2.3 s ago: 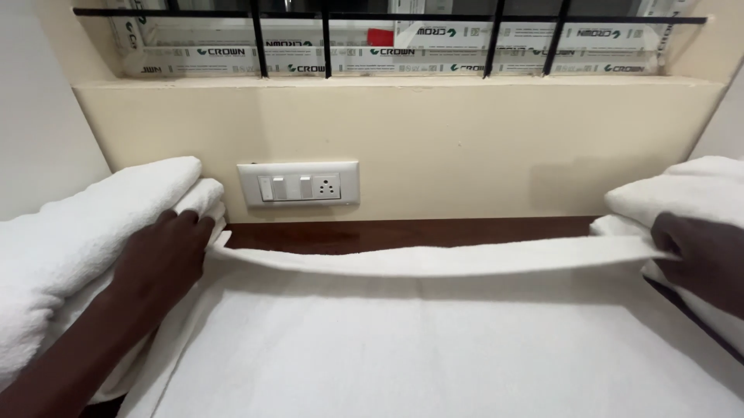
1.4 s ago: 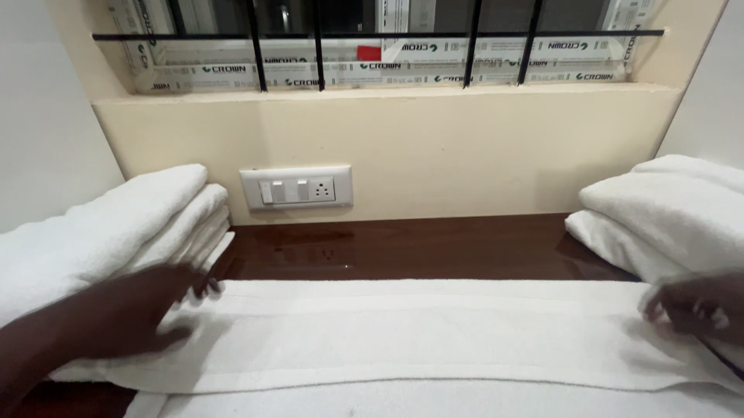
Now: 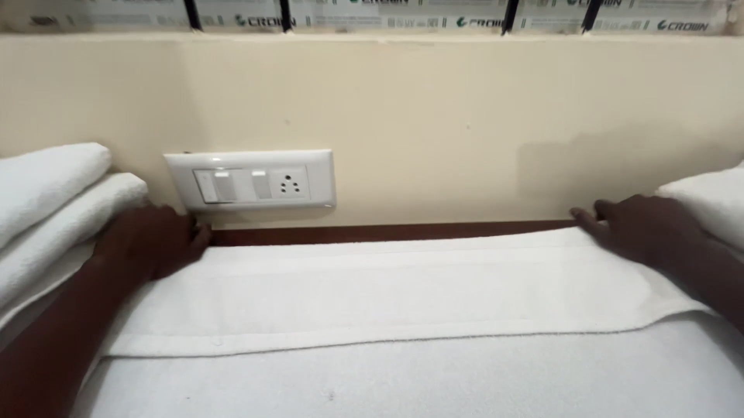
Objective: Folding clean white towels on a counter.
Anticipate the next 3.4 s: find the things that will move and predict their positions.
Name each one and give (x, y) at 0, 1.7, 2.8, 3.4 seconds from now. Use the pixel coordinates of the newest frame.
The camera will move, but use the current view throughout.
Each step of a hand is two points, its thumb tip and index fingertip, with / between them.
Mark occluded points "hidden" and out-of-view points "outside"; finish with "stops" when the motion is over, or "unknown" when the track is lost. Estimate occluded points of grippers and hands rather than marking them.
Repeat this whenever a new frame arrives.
white towel: (401, 331) (400, 396) (415, 384) (416, 365)
left hand: (204, 222)/(175, 243) (215, 316)/(198, 276) (206, 315)/(188, 261) (316, 287)/(310, 266)
right hand: (583, 218)/(612, 229) (620, 303)/(616, 272) (578, 292)/(589, 246) (556, 293)/(560, 268)

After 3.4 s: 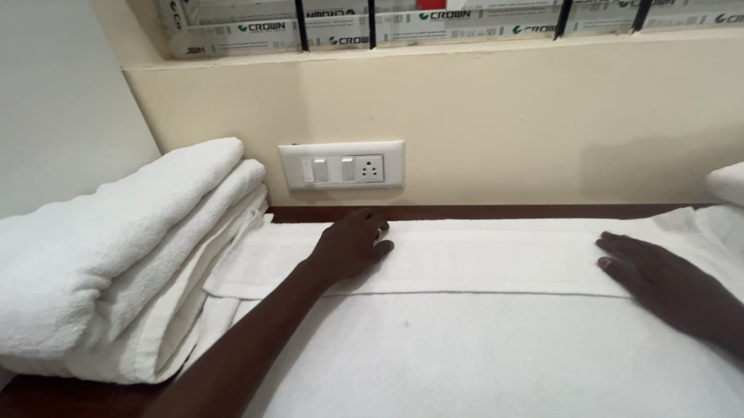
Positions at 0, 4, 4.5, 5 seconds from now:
white towel: (471, 319) (469, 340) (470, 344) (491, 335)
left hand: (387, 247)/(381, 232) (239, 257)/(247, 234) (239, 302)/(247, 279) (244, 283)/(243, 232)

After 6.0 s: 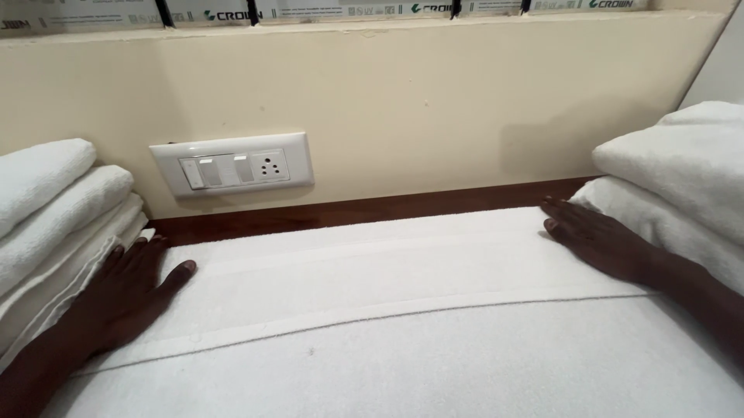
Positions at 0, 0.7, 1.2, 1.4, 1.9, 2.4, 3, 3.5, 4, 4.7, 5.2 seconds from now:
white towel: (389, 325) (374, 320) (377, 322) (364, 327) (388, 316) (378, 316) (374, 298) (375, 284) (391, 330) (395, 362) (375, 364)
left hand: (189, 269)/(162, 239) (206, 277)/(197, 247) (186, 270)/(161, 240) (208, 274)/(198, 235) (227, 275)/(219, 235) (204, 275)/(190, 235) (144, 257)/(166, 207) (139, 229)/(143, 195) (27, 285)/(88, 238) (90, 350)/(122, 313) (140, 372)/(155, 323)
right hand: (552, 233)/(543, 207) (492, 218)/(494, 189) (517, 225)/(518, 194) (495, 237)/(491, 199) (502, 241)/(494, 212) (536, 217)/(528, 189) (585, 228)/(548, 183) (583, 174)/(588, 161) (697, 255)/(697, 227) (695, 251)/(661, 244) unknown

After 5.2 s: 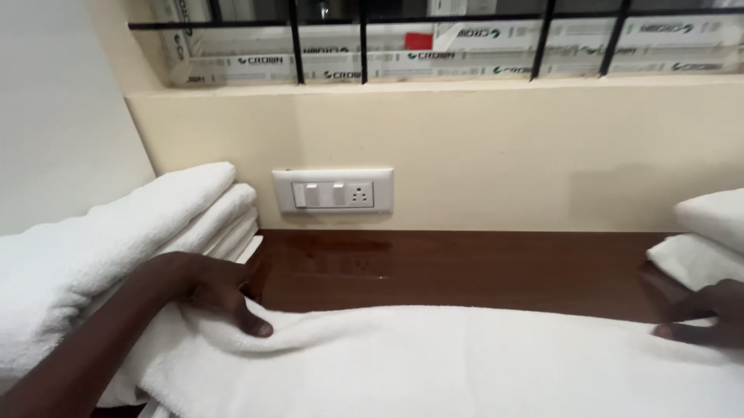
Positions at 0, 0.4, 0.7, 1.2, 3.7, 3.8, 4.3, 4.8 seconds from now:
white towel: (442, 369) (435, 321) (442, 332) (432, 336) (455, 355) stops
left hand: (264, 332)/(269, 300) (274, 228)/(245, 212) (286, 258)/(265, 234) (366, 273)/(350, 241) (309, 298)/(294, 286) (308, 285)/(296, 272) (339, 299)/(330, 255) (316, 295)/(308, 255)

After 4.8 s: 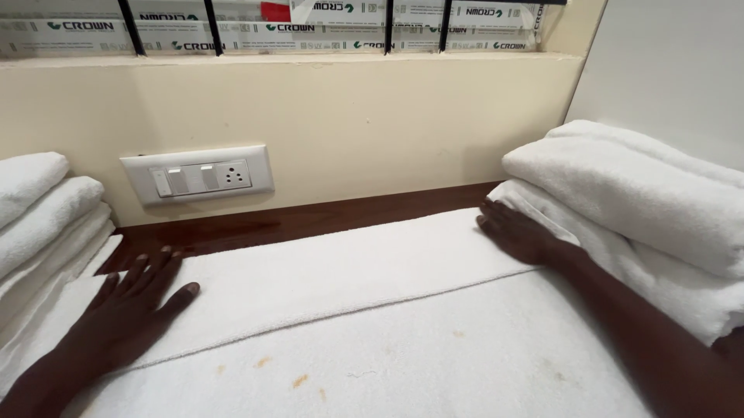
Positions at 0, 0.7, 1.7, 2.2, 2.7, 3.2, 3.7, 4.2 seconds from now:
white towel: (349, 323) (335, 332) (344, 322) (328, 314) (323, 261) (334, 290) (342, 336) (343, 325)
left hand: (190, 297)/(176, 254) (196, 294)/(175, 250) (213, 304)/(228, 262) (110, 304)/(126, 248) (85, 204)/(87, 172) (34, 237)/(41, 210) outside/(26, 353) (161, 282)/(153, 272)
right hand: (485, 239)/(475, 216) (444, 232)/(455, 220) (465, 229)/(462, 201) (501, 230)/(472, 194) (490, 156)/(494, 131) (541, 176)/(532, 156) (610, 277)/(586, 261) (508, 204)/(505, 200)

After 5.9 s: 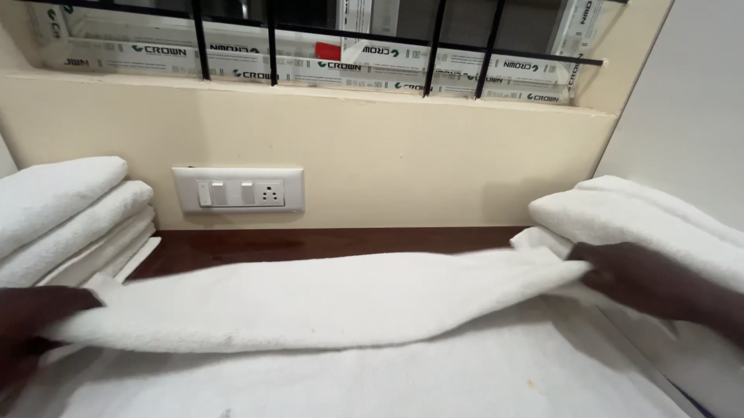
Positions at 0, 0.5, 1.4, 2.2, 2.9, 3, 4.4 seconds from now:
white towel: (360, 343) (358, 297) (355, 300) (349, 308) (337, 317) (336, 316) (356, 304)
left hand: (44, 352)/(76, 309) (5, 236)/(19, 212) (316, 243)/(309, 210) (178, 290)/(177, 247) (245, 268)/(239, 229) (272, 264)/(263, 229) (168, 251)/(178, 217)
right hand: (598, 286)/(589, 278) (634, 217)/(628, 205) (414, 235)/(416, 210) (540, 248)/(528, 231) (485, 258)/(471, 223) (426, 260)/(421, 221) (504, 238)/(496, 206)

